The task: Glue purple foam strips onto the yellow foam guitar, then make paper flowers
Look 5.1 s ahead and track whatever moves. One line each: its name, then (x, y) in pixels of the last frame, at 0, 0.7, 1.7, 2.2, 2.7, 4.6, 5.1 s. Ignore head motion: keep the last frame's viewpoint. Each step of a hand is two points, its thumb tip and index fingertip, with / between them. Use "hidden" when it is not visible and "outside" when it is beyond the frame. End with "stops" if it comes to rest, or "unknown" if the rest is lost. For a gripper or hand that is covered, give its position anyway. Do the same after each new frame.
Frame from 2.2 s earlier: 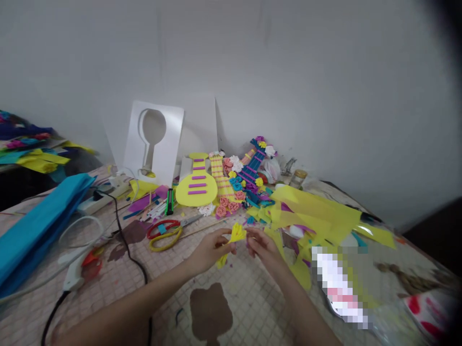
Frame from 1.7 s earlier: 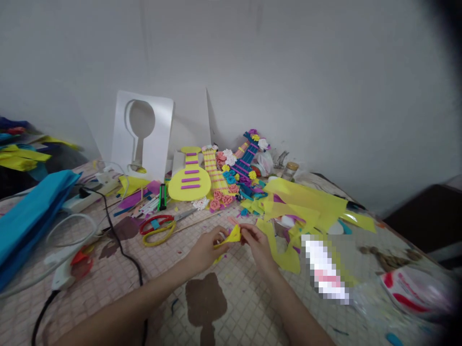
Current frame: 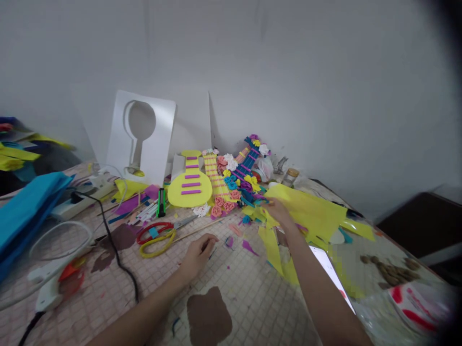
yellow paper scraps: (273, 234) (277, 207) (249, 247) (203, 254) (222, 280) hidden hidden
left hand: (215, 241)/(218, 245) (219, 245)/(221, 250) (247, 266)/(225, 219) (214, 227)/(211, 236) (230, 245)/(230, 249) (184, 168)/(182, 163) (178, 167)/(176, 167)
right hand: (266, 199)/(267, 200) (283, 210)/(286, 208) (243, 237)/(238, 232) (226, 269)/(227, 243) (229, 254)/(224, 261) unknown

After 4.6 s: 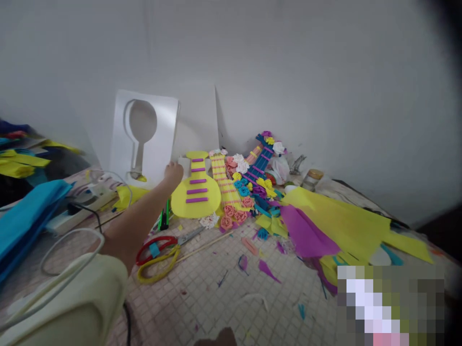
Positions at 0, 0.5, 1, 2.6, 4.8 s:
purple paper sheet: (306, 234) (306, 234) (306, 234) (301, 228) (260, 305)
left hand: (189, 171)/(186, 166) (182, 171)/(180, 171) (205, 190)/(215, 186) (248, 298)/(254, 301) (237, 282)/(237, 261)

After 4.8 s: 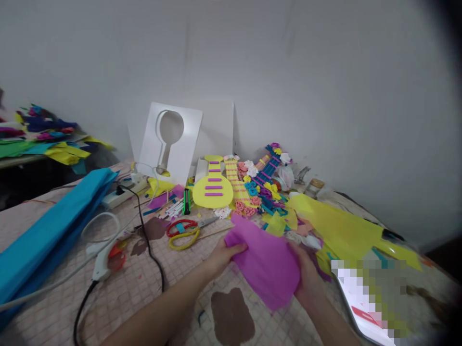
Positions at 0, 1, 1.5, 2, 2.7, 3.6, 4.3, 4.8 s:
purple paper sheet: (266, 261) (254, 271) (253, 272) (253, 273) (249, 303) (244, 296) (250, 296) (311, 237)
folded pink paper strip: (304, 229) (309, 223) (310, 222) (297, 232) (263, 260) (256, 276) (322, 286) (336, 279)
small pink paper scrap: hidden hidden hidden hidden (243, 255) (236, 246) (232, 242) (232, 242)
left hand: (249, 246)/(248, 238) (254, 252)/(250, 253) (254, 251)/(249, 253) (253, 250)/(249, 251) (255, 259)/(254, 246) (242, 261)/(245, 240) (252, 277)/(262, 285) (302, 206)/(302, 201)

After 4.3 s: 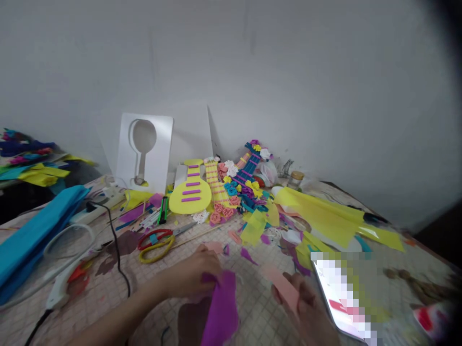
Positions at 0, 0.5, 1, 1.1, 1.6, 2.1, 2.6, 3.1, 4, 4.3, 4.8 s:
purple paper sheet: (221, 306) (287, 233) stops
folded pink paper strip: (283, 286) (297, 277) (219, 238) (212, 239) (212, 260) (211, 262) (210, 260) (211, 256) (216, 267) (217, 263) (213, 272)
left hand: (215, 286)/(224, 293) (267, 203)/(269, 198) (222, 243)/(225, 249) (218, 241)/(219, 249) (209, 245)/(212, 252) (208, 247)/(209, 254) (207, 244)/(213, 247) (213, 253)/(219, 255) (216, 256)/(220, 254) (220, 263)/(222, 267) (215, 262)/(217, 277)
right hand: (301, 305)/(293, 303) (309, 291)/(303, 285) (225, 243)/(226, 237) (220, 241)/(221, 236) (213, 268)/(213, 264) (213, 269)/(216, 283) (212, 273)/(215, 287) (213, 271)/(215, 284) (218, 269)/(215, 275) (221, 271)/(219, 278) (221, 266)/(220, 267)

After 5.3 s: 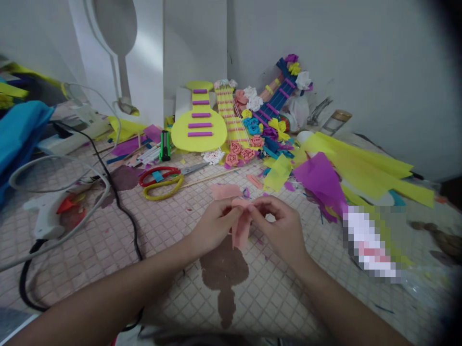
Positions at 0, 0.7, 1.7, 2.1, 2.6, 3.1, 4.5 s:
left hand: (244, 208)/(252, 215) (246, 208)/(249, 219) (253, 215)/(248, 230) (253, 216)/(249, 230) (251, 217)/(245, 231) (248, 214)/(239, 229) (248, 208)/(249, 208)

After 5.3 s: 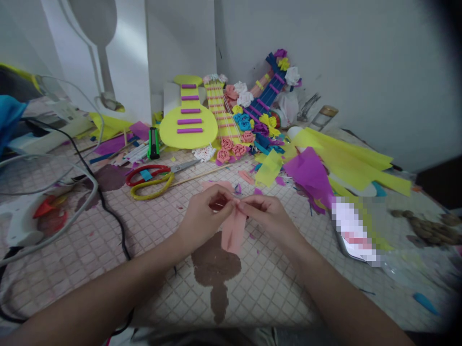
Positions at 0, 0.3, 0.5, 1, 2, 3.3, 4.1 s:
left hand: (234, 203)/(233, 202) (234, 202)/(236, 205) (234, 202)/(233, 199) (237, 204)/(234, 201) (237, 205)/(236, 204) (238, 205)/(237, 210) (237, 203)/(235, 213)

